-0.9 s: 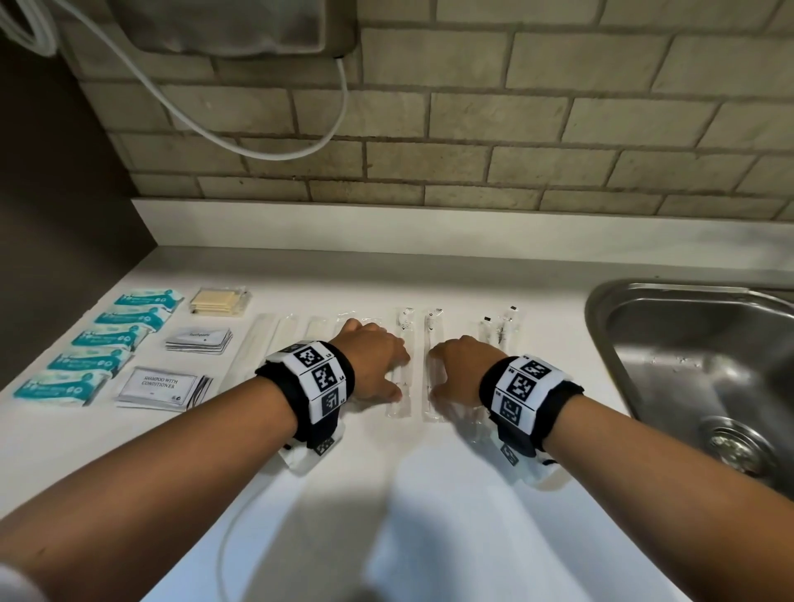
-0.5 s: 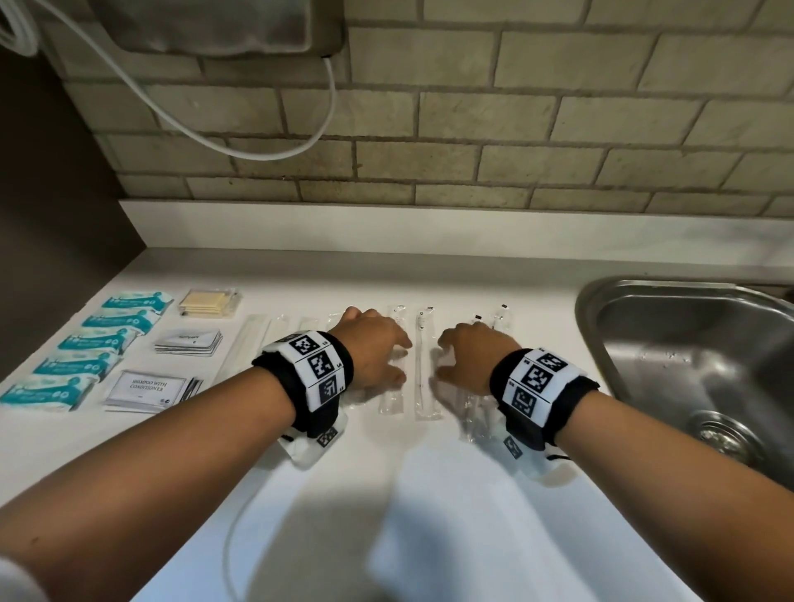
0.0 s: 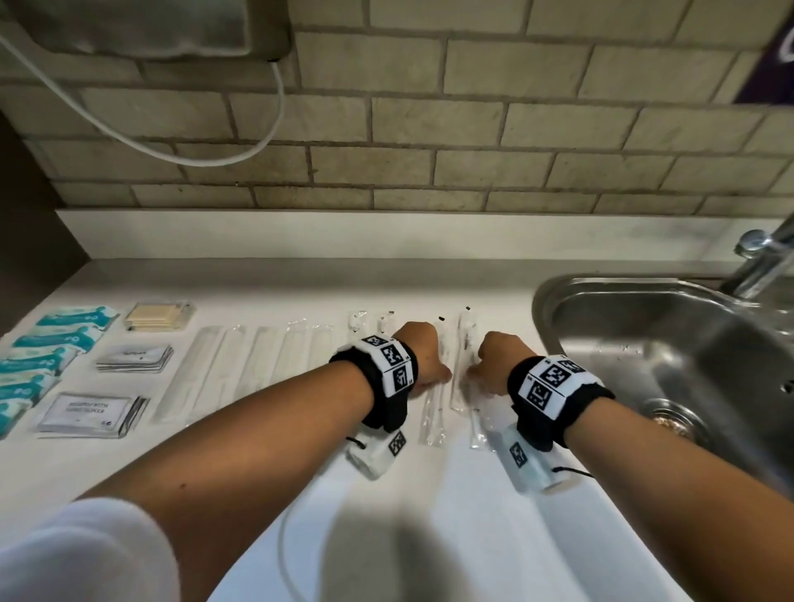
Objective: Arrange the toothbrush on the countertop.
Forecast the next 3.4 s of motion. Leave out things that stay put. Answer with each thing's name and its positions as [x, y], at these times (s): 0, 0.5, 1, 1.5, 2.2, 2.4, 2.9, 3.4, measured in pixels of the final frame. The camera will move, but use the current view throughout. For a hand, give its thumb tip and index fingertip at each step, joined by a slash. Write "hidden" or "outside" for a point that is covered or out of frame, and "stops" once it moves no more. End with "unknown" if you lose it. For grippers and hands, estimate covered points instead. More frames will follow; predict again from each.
toothbrush in clear wrapper: [437, 381] [424, 363] stops
toothbrush in clear wrapper: [463, 359] [463, 359] [460, 356] [456, 368] [461, 372] [466, 378] [470, 378] [462, 377]
toothbrush in clear wrapper: [478, 389] [495, 371] [485, 367] [485, 367] [496, 371] stops
left hand: [450, 375]/[429, 374] [435, 356]/[420, 359] [436, 358]/[423, 331] [439, 399]/[423, 355] [479, 399]/[462, 367] [474, 411]/[461, 384] [475, 408]/[469, 367] [444, 404]/[435, 359]
right hand: [477, 374]/[488, 372] [501, 345]/[500, 339] [450, 370]/[450, 351] [462, 401]/[458, 382] [501, 384]/[489, 345] [497, 396]/[497, 370] [493, 403]/[492, 380] [457, 390]/[463, 353]

